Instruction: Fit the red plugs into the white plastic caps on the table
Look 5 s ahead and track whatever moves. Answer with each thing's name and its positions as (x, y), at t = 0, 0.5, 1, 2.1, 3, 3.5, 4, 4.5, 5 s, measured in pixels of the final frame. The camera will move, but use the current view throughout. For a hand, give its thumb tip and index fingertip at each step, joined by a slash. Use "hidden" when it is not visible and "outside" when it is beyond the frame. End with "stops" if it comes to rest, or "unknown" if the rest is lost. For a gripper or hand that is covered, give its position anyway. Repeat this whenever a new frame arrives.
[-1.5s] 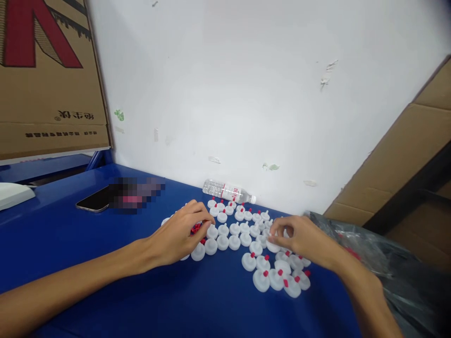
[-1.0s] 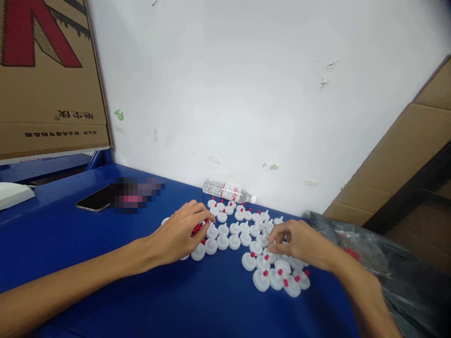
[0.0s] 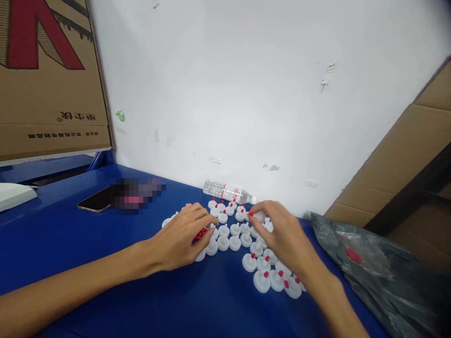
white plastic cap: (259, 217) (224, 240) (223, 233) (277, 244) (279, 237) stops
white plastic cap: (284, 248) (284, 248) hidden hidden (292, 243) (292, 214) (222, 237) (221, 240) (282, 224)
small red plug: (251, 214) (212, 233) hidden hidden hidden hidden hidden hidden hidden
left hand: (213, 231)/(218, 230) (215, 231)/(207, 237) (216, 226)/(205, 246) (207, 222)/(213, 226) (207, 223)/(214, 222) (209, 222)/(215, 222) (218, 241)/(214, 242) (212, 230)/(207, 243) (213, 229)/(213, 235)
right hand: (253, 218)/(252, 215) (217, 238)/(213, 230) (223, 232)/(215, 229) (276, 241)/(275, 243) (289, 242)/(288, 240) (294, 211)/(296, 212) (222, 241)/(217, 244) (227, 239)/(215, 233) (277, 219)/(280, 219)

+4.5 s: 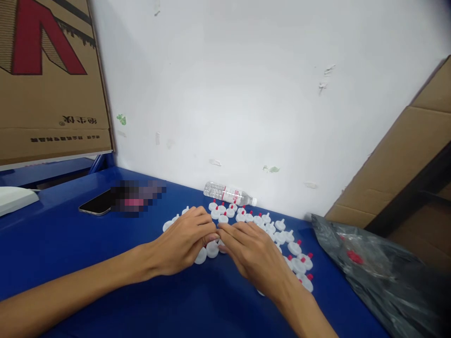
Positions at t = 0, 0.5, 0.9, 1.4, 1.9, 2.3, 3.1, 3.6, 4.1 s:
white plastic cap: (223, 242) (283, 225) (289, 248) stops
white plastic cap: (295, 249) (295, 249) (296, 248) (296, 247) (296, 227) (240, 234) (266, 215) (278, 206) (306, 237)
small red plug: (299, 242) (299, 242) (299, 242) (300, 242) (299, 221) (231, 231) hidden hidden hidden
left hand: (214, 233)/(209, 246) (214, 231)/(214, 237) (212, 229)/(220, 227) (211, 230)/(218, 229) (212, 231)/(216, 231) (219, 243)/(220, 239) (217, 236)/(205, 249) (210, 211)/(196, 231) (212, 226)/(215, 230)
right hand: (228, 241)/(217, 235) (278, 221)/(281, 220) (288, 240)/(287, 243) (299, 233)/(300, 234) (299, 225)/(299, 226) (239, 232)/(233, 232) (228, 240)/(218, 236) (276, 211)/(271, 202) (302, 228)/(306, 233)

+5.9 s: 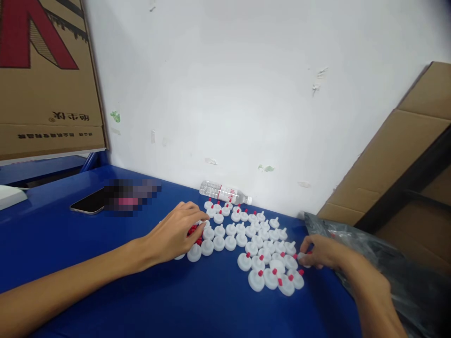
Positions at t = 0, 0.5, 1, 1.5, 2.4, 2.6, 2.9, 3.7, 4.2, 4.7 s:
white plastic cap: (303, 258) (306, 221) (228, 232) (213, 244) (305, 261) (304, 266) stops
white plastic cap: (290, 263) (290, 263) (290, 263) (290, 263) (290, 263) (290, 263) (291, 260) (222, 240) (221, 231) (289, 240)
small red plug: hidden (313, 219) (224, 222) hidden hidden hidden hidden hidden hidden hidden
small red plug: (295, 256) (295, 256) (295, 256) (295, 256) (295, 256) (295, 256) (295, 256) (213, 241) hidden hidden
left hand: (205, 225)/(210, 223) (202, 223)/(210, 225) (209, 233)/(215, 226) (210, 240)/(201, 255) (208, 228)/(205, 236) (207, 228)/(210, 231) (205, 229)/(209, 231) (216, 244)/(212, 241) (207, 231)/(198, 246) (206, 221)/(202, 229)
right hand: (303, 262)/(303, 255) (306, 220)/(306, 218) (222, 238)/(227, 232) (208, 255)/(211, 249) (305, 256)/(304, 256) (304, 255)/(303, 251) (296, 263)/(292, 257) (225, 241)/(217, 244) (230, 234)/(220, 233) (283, 235)/(288, 238)

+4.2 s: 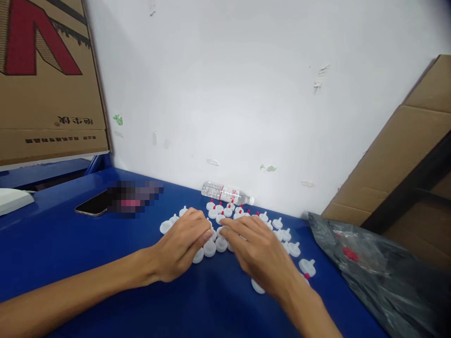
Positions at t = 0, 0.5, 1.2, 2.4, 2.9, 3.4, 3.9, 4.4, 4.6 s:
white plastic cap: (222, 232) (293, 240) hidden (294, 265) stops
white plastic cap: (282, 259) (282, 259) (285, 258) (223, 240) (220, 242) (218, 231) (301, 210) (289, 234) (288, 248)
left hand: (208, 232)/(200, 247) (207, 222)/(203, 230) (207, 225)/(210, 226) (217, 240)/(210, 241) (213, 239)/(208, 247) (216, 229)/(209, 247) (203, 205)/(198, 220) (209, 228)/(209, 239) (210, 231)/(213, 240)
right hand: (231, 235)/(222, 234) (286, 236)/(291, 239) (293, 257)/(289, 254) (221, 241)/(214, 236) (220, 241)/(214, 236) (220, 234)/(207, 224) (293, 202)/(289, 196) (283, 228)/(285, 230) (285, 243)/(287, 246)

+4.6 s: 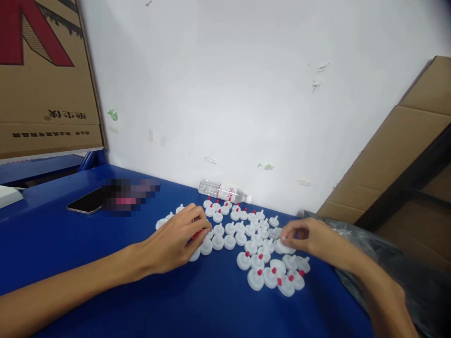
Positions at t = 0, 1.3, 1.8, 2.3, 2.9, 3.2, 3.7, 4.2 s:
white plastic cap: (284, 246) (278, 254) hidden hidden hidden hidden hidden hidden
white plastic cap: (278, 267) (278, 267) (278, 266) (269, 227) (223, 234) (223, 240) (283, 216) (281, 260)
left hand: (207, 229)/(209, 238) (208, 233)/(213, 234) (207, 231)/(211, 231) (206, 227)/(211, 227) (212, 237)/(213, 240) (212, 238)/(210, 242) (208, 228)/(206, 237) (207, 228)/(212, 230)
right hand: (281, 241)/(284, 244) (280, 255)/(280, 254) (282, 272)/(282, 268) (267, 231)/(273, 236) (220, 245)/(221, 219) (215, 250)/(216, 234) (276, 213)/(278, 213) (281, 260)/(280, 261)

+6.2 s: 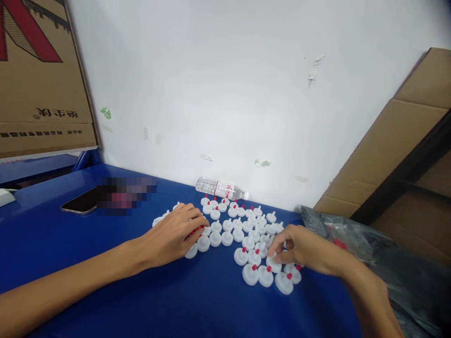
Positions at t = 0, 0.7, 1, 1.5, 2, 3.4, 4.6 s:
white plastic cap: (254, 256) (254, 256) (256, 253) (225, 236) (216, 239) (256, 257) hidden
small red plug: (257, 251) (257, 251) (259, 246) (216, 236) (206, 235) hidden hidden
left hand: (203, 229)/(208, 231) (200, 226)/(207, 228) (194, 222)/(207, 224) (209, 246)/(207, 240) (208, 239)/(203, 247) (202, 224)/(199, 233) (211, 239)/(206, 244)
right hand: (275, 261)/(270, 261) (262, 258)/(259, 252) (257, 251)/(257, 251) (224, 236)/(216, 235) (215, 241)/(209, 235) (256, 251)/(255, 256) (216, 245)/(211, 241)

